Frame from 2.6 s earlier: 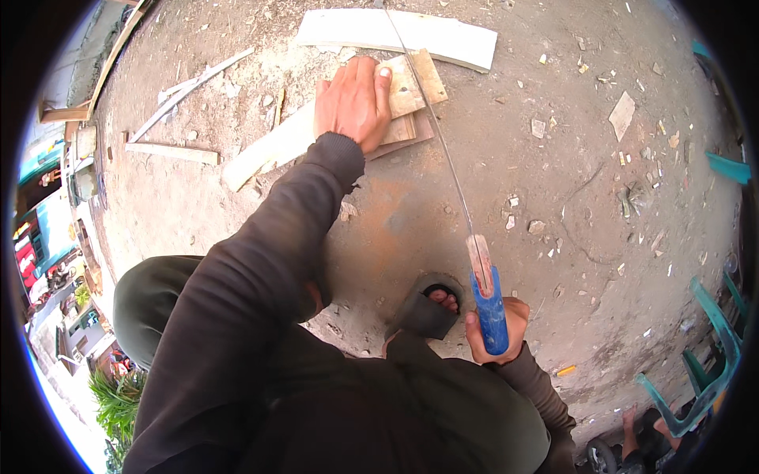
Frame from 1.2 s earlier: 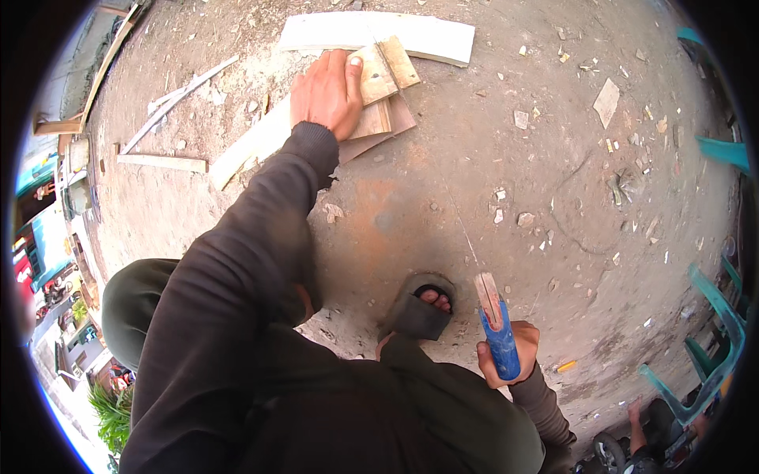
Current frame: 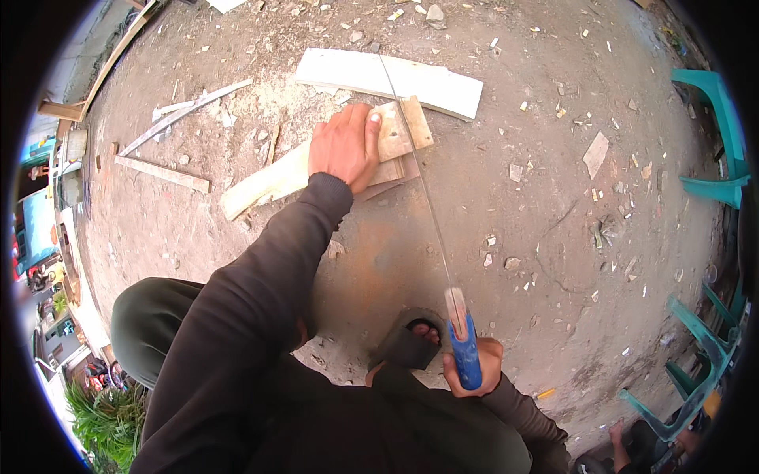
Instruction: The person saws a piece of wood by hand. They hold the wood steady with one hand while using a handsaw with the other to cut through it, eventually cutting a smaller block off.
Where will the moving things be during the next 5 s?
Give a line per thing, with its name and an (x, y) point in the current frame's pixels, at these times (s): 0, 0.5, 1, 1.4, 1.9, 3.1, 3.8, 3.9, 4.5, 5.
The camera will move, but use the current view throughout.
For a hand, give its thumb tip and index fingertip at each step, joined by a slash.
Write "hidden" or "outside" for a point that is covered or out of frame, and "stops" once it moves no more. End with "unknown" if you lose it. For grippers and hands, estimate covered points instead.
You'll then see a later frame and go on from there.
handsaw with blue handle: (449, 277) (439, 231) (458, 268) (459, 287) (442, 226) (447, 214) (449, 245) (429, 229) (426, 222) (423, 235)
wooden plank with one bare face and one white face: (320, 158) (319, 157) (326, 158) (320, 157) (329, 156) (335, 156) (337, 165) (325, 163) (332, 159) (328, 147)
left hand: (377, 120)/(369, 122) (377, 115)/(367, 119) (383, 118)/(372, 121) (377, 115)/(367, 120) (382, 113)/(372, 117) (387, 119)/(379, 116) (387, 132)/(378, 134) (379, 130)/(370, 133) (385, 165)/(380, 109) (367, 150)/(360, 100)
right hand: (443, 348)/(443, 334) (436, 326)/(442, 325) (446, 339)/(455, 348) (460, 364)/(461, 357) (445, 338)/(444, 326) (443, 328)/(446, 323) (436, 333)/(446, 338) (425, 328)/(436, 331) (418, 315)/(424, 311) (414, 337)/(420, 331)

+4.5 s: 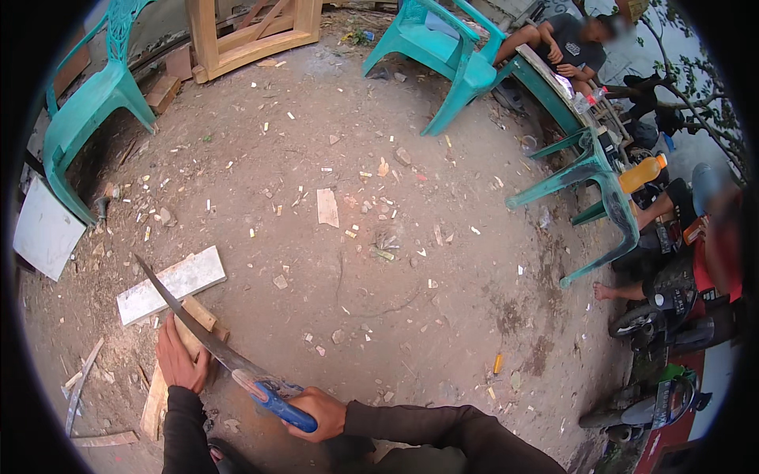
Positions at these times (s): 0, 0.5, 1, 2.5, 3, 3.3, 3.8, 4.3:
handsaw with blue handle: (237, 366) (245, 375) (274, 368) (299, 390) (241, 376) (302, 398) (316, 395) (301, 389)
wooden plank with one bare face and one white face: (170, 366) (167, 359) (180, 354) (173, 363) (175, 369) (176, 365) stops
left hand: (200, 347)/(169, 314) (189, 343)/(159, 314) (216, 332)/(179, 305) (212, 343)/(172, 318) (211, 348)/(173, 319) (208, 344)/(170, 318) (205, 339)/(165, 316) (204, 335)/(163, 314)
right hand: (290, 424)/(292, 418) (307, 438)/(307, 432) (326, 426)/(328, 422) (343, 440)/(345, 436) (300, 439)/(305, 433) (354, 448)/(354, 440) (379, 447)/(375, 438) (357, 439)/(357, 432)

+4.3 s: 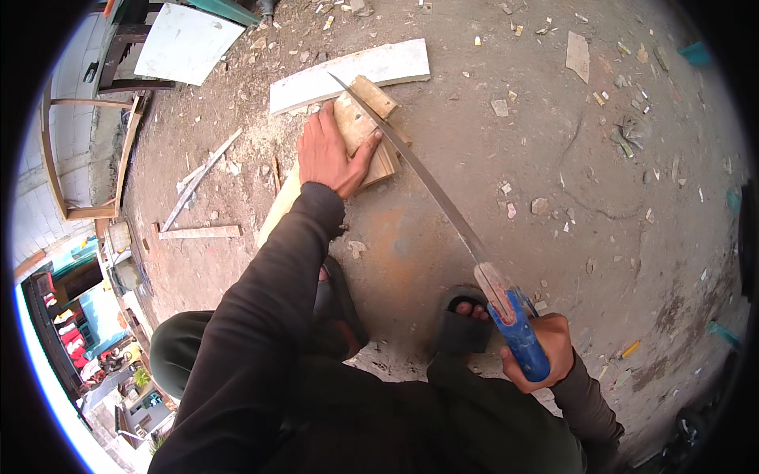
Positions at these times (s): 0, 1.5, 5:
handsaw with blue handle: (477, 252) (433, 187) (474, 232)
wooden plank with one bare face and one white face: (320, 160) (311, 162) (300, 176)
right hand: (497, 350)/(503, 341) (466, 307)/(470, 299) (496, 324)/(509, 324)

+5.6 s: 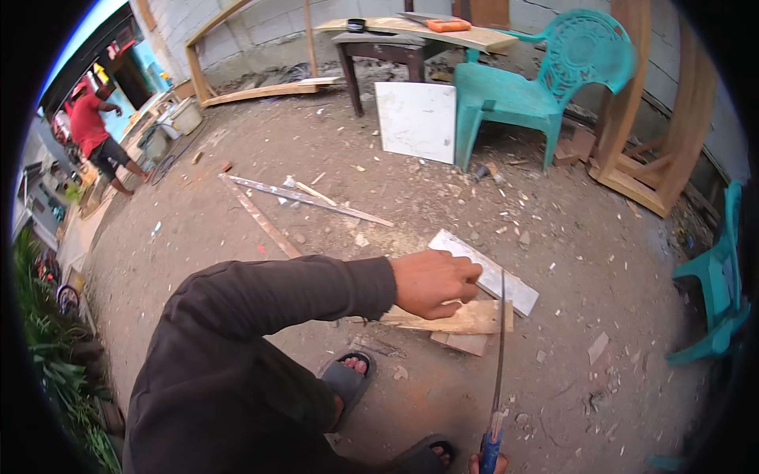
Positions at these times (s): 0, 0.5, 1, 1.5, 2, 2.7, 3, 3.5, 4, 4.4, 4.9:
handsaw with blue handle: (496, 403) (477, 399) (474, 391) (481, 408) (487, 379) (483, 385) (494, 376) (499, 382) (519, 358) (517, 351) (544, 391)
wooden plank with one bare face and one white face: (436, 316) (439, 316) (419, 310) (421, 316) (428, 321) (428, 313) (436, 312) (439, 322) (430, 324) (428, 328) (448, 317)
left hand: (443, 307)/(451, 290) (422, 332)/(444, 288) (442, 314)/(437, 283) (471, 334)/(464, 293) (472, 331)/(464, 293) (467, 331)/(461, 293) (471, 332)/(474, 288) (467, 349)/(485, 307) (467, 342)/(479, 301) (472, 346)/(478, 305) (470, 327)/(470, 306)
right hand: (462, 448)/(473, 433) (453, 458)/(458, 456) (460, 452)/(465, 451) (456, 460)/(461, 466) (470, 448)/(473, 446) (467, 447)/(472, 448) (476, 439)/(482, 446) (469, 445)/(475, 450) (510, 413)/(512, 420) (496, 404)/(506, 409) (505, 464)/(507, 470)

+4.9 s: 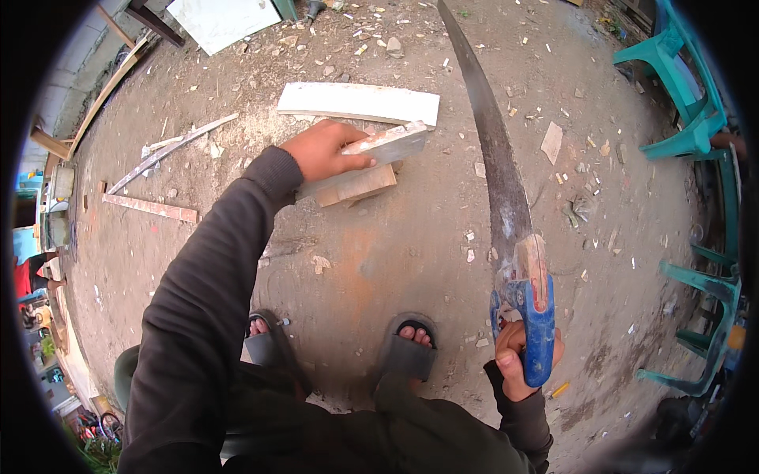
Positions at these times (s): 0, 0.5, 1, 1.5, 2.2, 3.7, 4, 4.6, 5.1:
handsaw with blue handle: (512, 225) (451, 227) (412, 215) (417, 187) (408, 184) (445, 252) (440, 227) (445, 245) (427, 230)
wooden plank with one bare face and one white face: (344, 164) (322, 158) (331, 174) (331, 171) (328, 171) stops
left hand: (372, 164)/(368, 139) (395, 180)/(373, 118) (381, 184)/(365, 129) (377, 180)/(361, 128) (373, 178)/(360, 124) (393, 172)/(370, 124) (393, 175)/(372, 125) stops
right hand: (492, 358)/(501, 357) (451, 337)/(465, 340) (409, 309)/(420, 307) (426, 293)/(437, 288) (417, 280)/(427, 283) (446, 332)/(448, 337) (442, 316)/(449, 320) (447, 331)/(456, 339) (430, 325)/(438, 331)

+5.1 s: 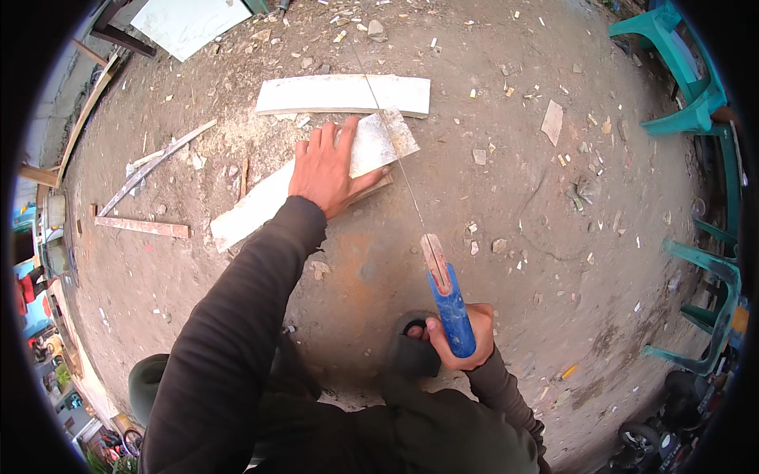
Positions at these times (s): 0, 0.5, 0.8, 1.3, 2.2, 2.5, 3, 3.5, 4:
handsaw with blue handle: (425, 230) (434, 234) (430, 225) (438, 239) (443, 250) (434, 217) (443, 246) (446, 255) (443, 243)
right hand: (435, 331)/(443, 335) (441, 335)/(446, 335) (441, 326)/(443, 328) (446, 332)/(453, 338) (454, 345)/(463, 351) (450, 323)/(461, 332) (451, 347)/(468, 354) (449, 338)/(450, 341) (451, 326)/(461, 334)

